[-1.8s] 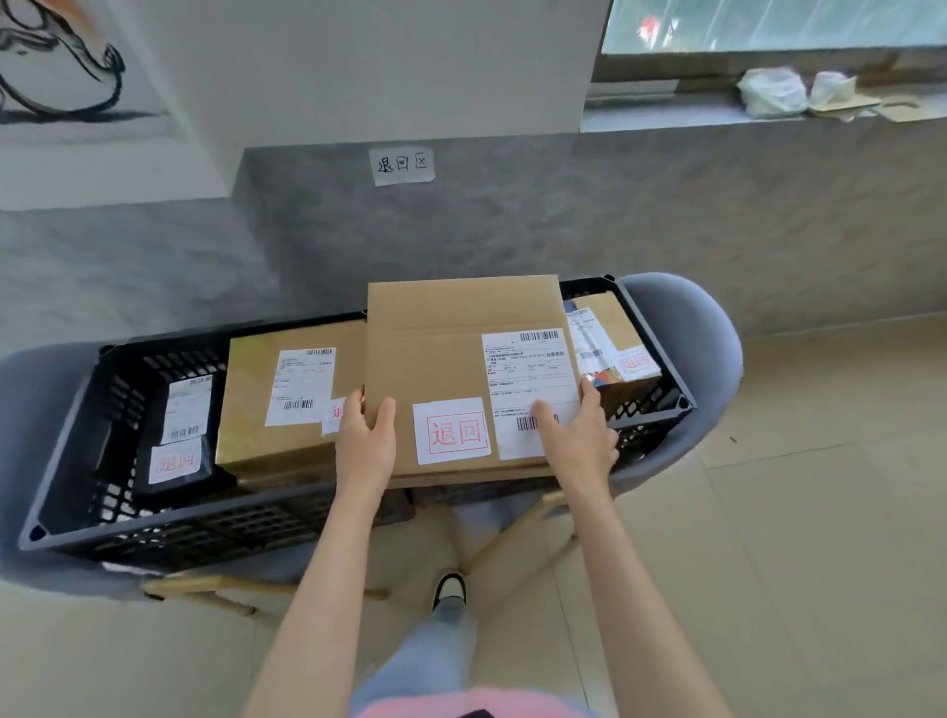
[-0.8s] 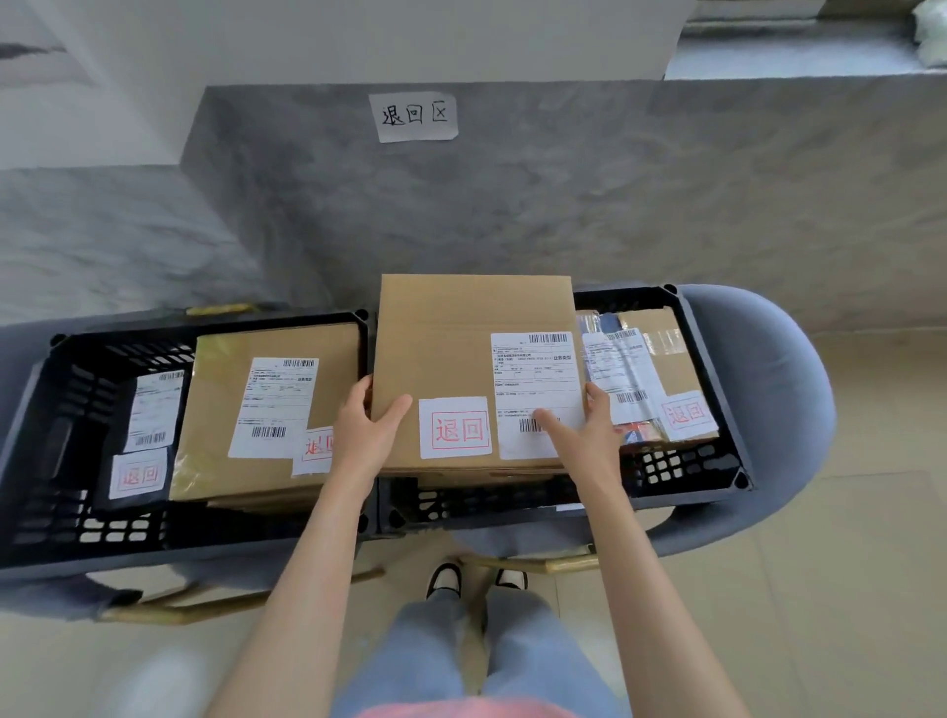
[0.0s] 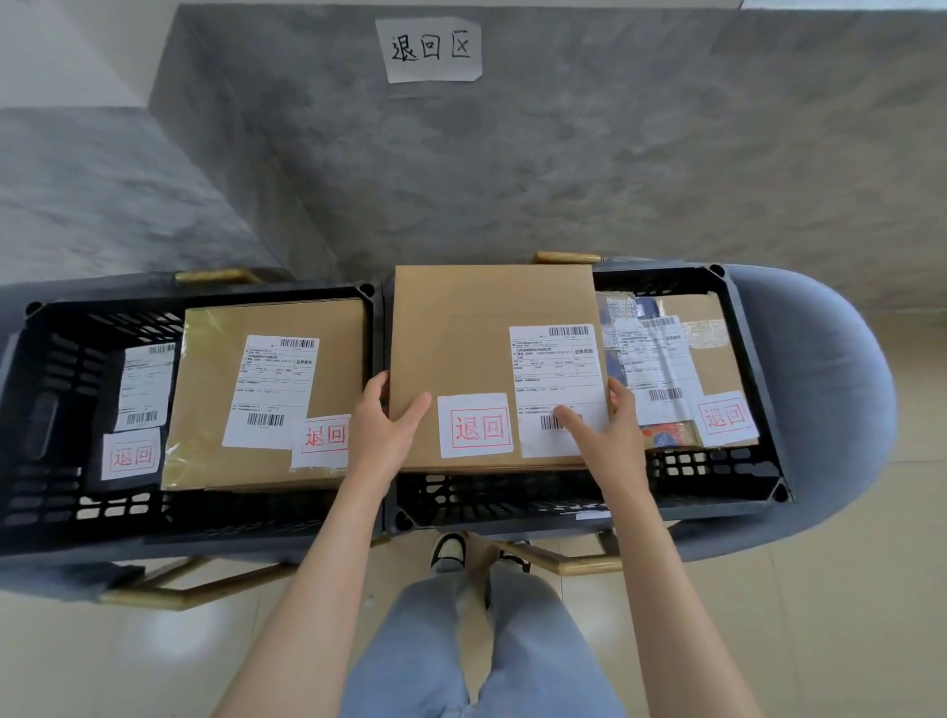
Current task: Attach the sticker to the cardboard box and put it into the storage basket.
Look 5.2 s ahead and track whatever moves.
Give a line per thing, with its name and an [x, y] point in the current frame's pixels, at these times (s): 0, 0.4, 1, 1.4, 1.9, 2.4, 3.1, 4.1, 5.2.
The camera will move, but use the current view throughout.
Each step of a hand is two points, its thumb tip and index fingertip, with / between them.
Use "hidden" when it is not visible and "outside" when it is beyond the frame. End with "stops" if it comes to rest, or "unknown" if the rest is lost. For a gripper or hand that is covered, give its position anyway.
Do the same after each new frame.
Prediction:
cardboard box with red-stamped sticker: [496, 367] [493, 368] [489, 375] [488, 375] [485, 378] [484, 380] [486, 383] [489, 390] [491, 394]
left hand: [425, 389]/[385, 365] [424, 392]/[386, 371] [426, 403]/[386, 385] [447, 382]/[412, 318] [448, 386]/[415, 326] [448, 389]/[418, 330] [448, 396]/[418, 344] [441, 431]/[413, 407] [439, 424]/[427, 387]
right hand: [556, 404]/[606, 376] [553, 405]/[600, 376] [549, 413]/[589, 386] [533, 390]/[573, 336] [531, 393]/[567, 341] [530, 396]/[564, 344] [532, 402]/[561, 355] [536, 422]/[568, 399] [541, 425]/[540, 384]

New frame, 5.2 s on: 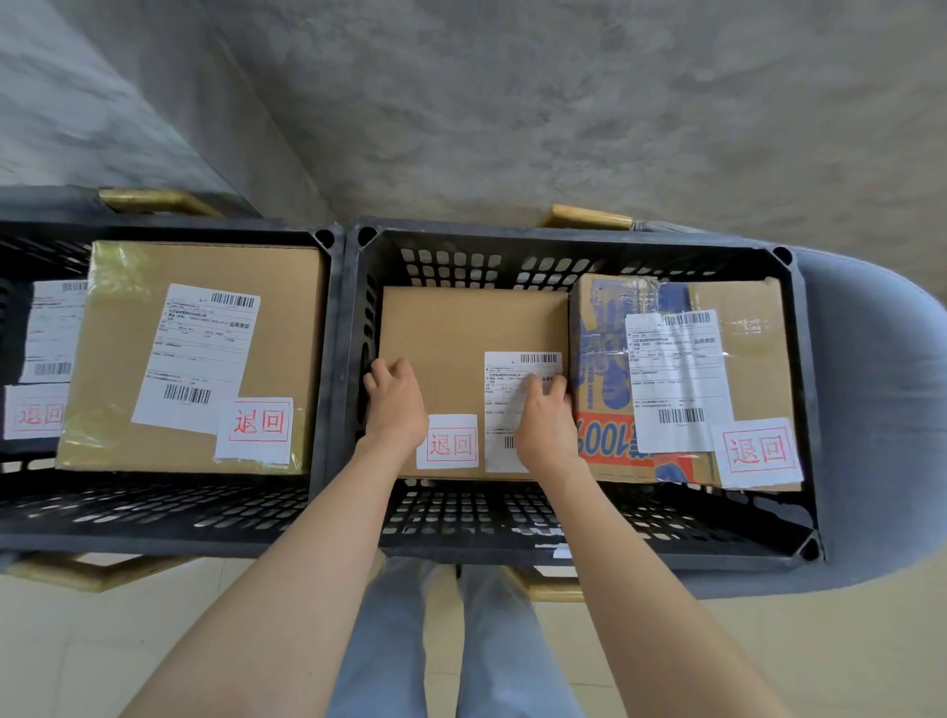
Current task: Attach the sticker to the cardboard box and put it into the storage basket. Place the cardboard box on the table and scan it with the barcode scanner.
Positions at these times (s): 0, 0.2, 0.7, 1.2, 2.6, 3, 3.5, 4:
cardboard box with red-stamped sticker: [473, 382] [474, 384] [449, 400] [449, 400] hidden hidden hidden hidden
left hand: [408, 411]/[399, 364] [408, 418]/[398, 371] [442, 419]/[427, 376] [622, 623]/[641, 558] unknown
right hand: [530, 425]/[535, 374] [524, 433]/[532, 380] [541, 454]/[570, 413] outside unknown

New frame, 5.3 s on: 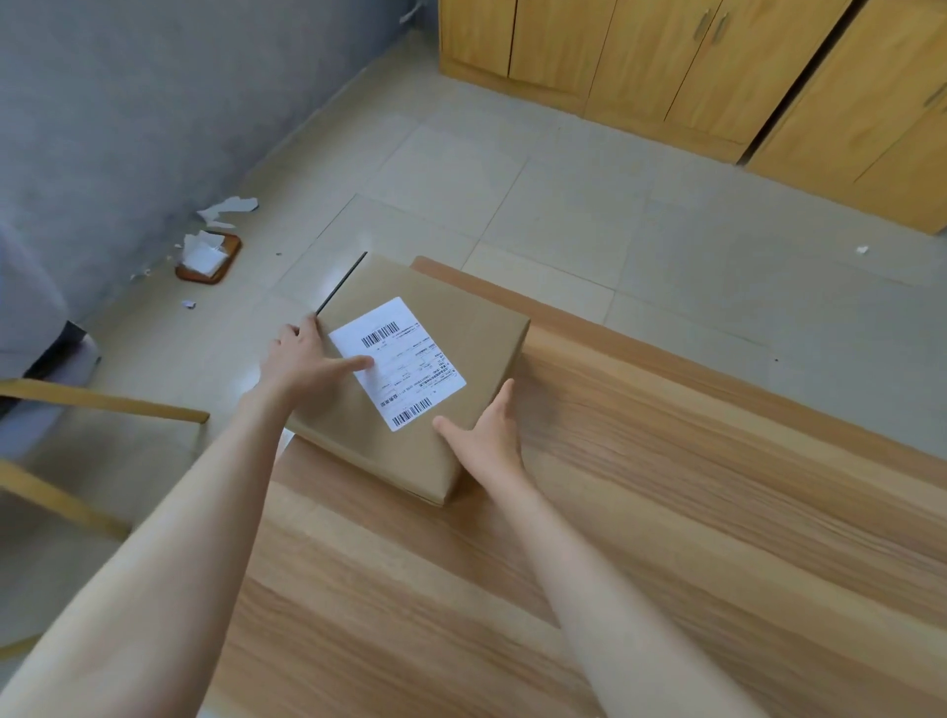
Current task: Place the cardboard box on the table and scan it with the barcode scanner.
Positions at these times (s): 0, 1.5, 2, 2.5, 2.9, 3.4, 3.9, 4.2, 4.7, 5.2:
flat cardboard box with slanted shipping label: [405, 373] [755, 646] [751, 650] [757, 647] [789, 618] [749, 587] [747, 590] [754, 598] stops
left hand: [372, 358]/[315, 326] [722, 639]/[651, 534] [774, 608]/[799, 520] [768, 595]/[740, 490] [746, 590]/[680, 506] [695, 601]/[628, 537] [681, 592]/[623, 536] [688, 617]/[618, 546] [681, 658]/[615, 584] [682, 663]/[610, 578]
right hand: [439, 413]/[518, 375] outside/[934, 699] outside outside [894, 695]/[934, 696] [839, 641]/[865, 605] outside outside outside outside

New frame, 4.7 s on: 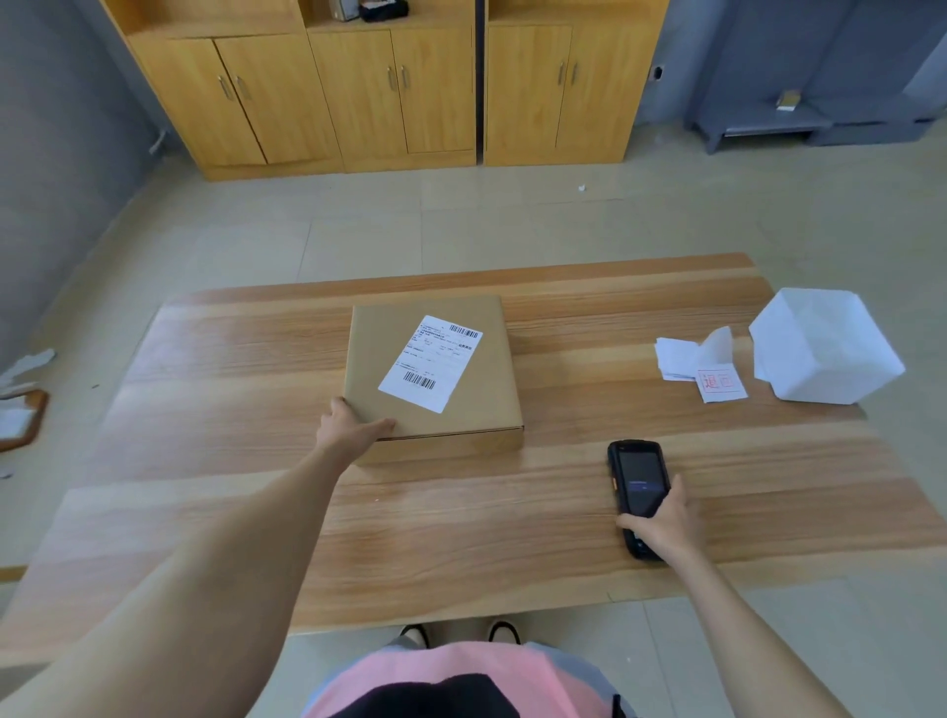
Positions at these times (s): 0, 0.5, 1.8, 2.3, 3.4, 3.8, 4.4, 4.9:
black handheld barcode scanner: [641, 496] [603, 462] [415, 445] [413, 444] [594, 467] [594, 470] [602, 485] [602, 485]
left hand: [393, 422]/[350, 410] [395, 424]/[347, 408] [394, 421]/[342, 404] [394, 421]/[345, 405] [395, 421]/[349, 412] [395, 421]/[348, 410] [396, 386]/[373, 357] [444, 364]/[441, 335]
right hand: [615, 521]/[678, 482] [572, 466]/[592, 464] [398, 473]/[424, 443] [394, 467]/[417, 441] [566, 489]/[617, 458] [566, 495]/[606, 479] [522, 417]/[552, 391] [548, 397]/[575, 376]

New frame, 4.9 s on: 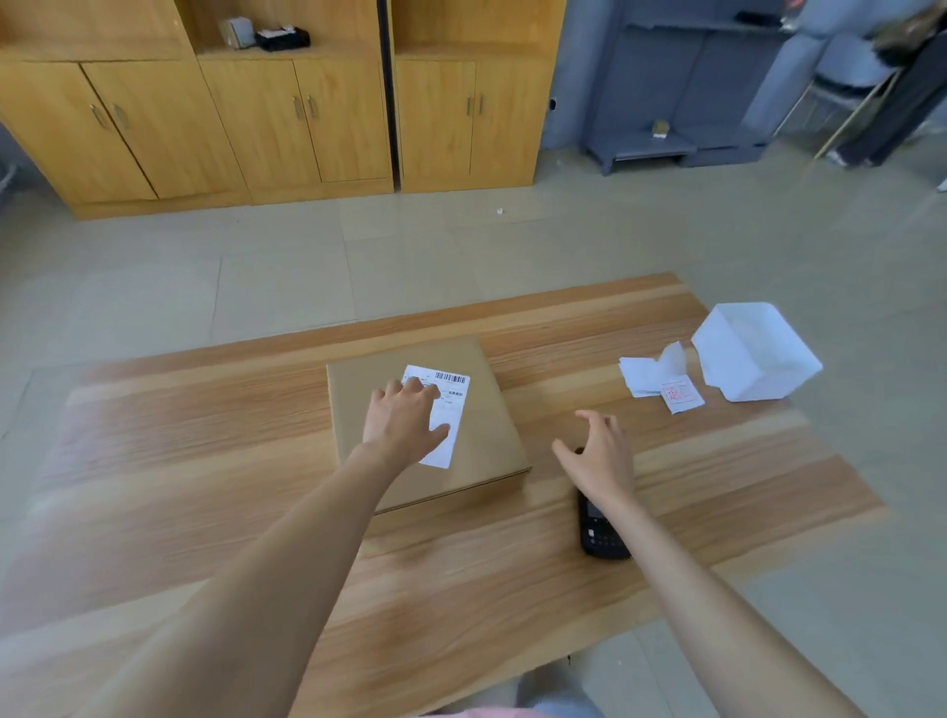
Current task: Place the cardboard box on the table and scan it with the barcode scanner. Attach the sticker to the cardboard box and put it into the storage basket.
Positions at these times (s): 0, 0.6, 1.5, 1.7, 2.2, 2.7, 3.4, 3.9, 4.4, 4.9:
white sticker with red stamp: [681, 394] [681, 394] [674, 395] [671, 398] [667, 409] [678, 355] [655, 352] [652, 332] [645, 344] [648, 363]
translucent sticker backing paper: [672, 361] [672, 361] [673, 362] [670, 364] [664, 376] [686, 332] [669, 327] [674, 325] [670, 317] [660, 349]
left hand: [448, 418]/[437, 387] [604, 387]/[585, 364] [639, 380]/[616, 366] [640, 384]/[619, 374] [630, 390]/[608, 373] [673, 343]/[665, 334] [664, 326]/[662, 326] [656, 323]/[655, 324] [653, 321]/[652, 325] [643, 328]/[653, 331]
right hand: [556, 437]/[575, 411] [689, 405]/[697, 385] [682, 384]/[690, 370] [676, 383]/[687, 371] [685, 385]/[688, 389] [683, 339]/[687, 345] [672, 324]/[668, 333] [665, 333]/[663, 329] [655, 326]/[665, 290] [656, 329]/[657, 330]

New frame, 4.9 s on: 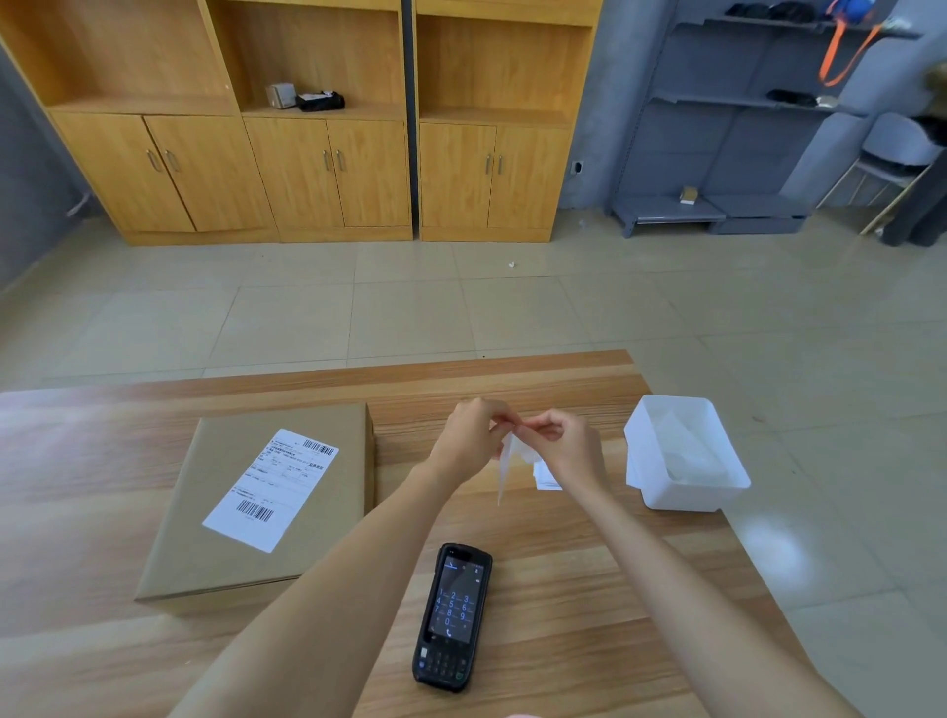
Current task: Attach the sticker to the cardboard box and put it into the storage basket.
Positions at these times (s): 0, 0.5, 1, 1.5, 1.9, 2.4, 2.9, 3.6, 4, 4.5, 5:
white sticker with red stamp: [506, 462] [509, 454] [516, 429] [499, 419] [483, 415] [466, 409] [453, 406] [520, 427] [540, 447] [544, 447] [548, 442]
translucent sticker backing paper: [521, 449] [522, 461] [529, 455] [530, 446] [532, 448] [533, 453] [537, 453] [619, 426] [674, 423] [684, 434] [695, 446]
left hand: [501, 423]/[516, 427] [501, 422]/[508, 425] [483, 405]/[484, 410] [465, 395]/[468, 403] [449, 393]/[449, 397] [433, 392]/[430, 393] [424, 389]/[421, 392] [502, 401]/[503, 398] [524, 415]/[535, 413] [531, 412]/[544, 412] [536, 413]/[538, 398]
right hand: [515, 426]/[519, 427] [511, 428]/[525, 445] [541, 437]/[539, 442] [537, 434]/[548, 456] [545, 444]/[558, 465] [551, 449]/[561, 472] [554, 448]/[562, 470] [640, 429]/[636, 439] [701, 430]/[699, 429] [692, 443]/[730, 429] [561, 406]/[563, 398]

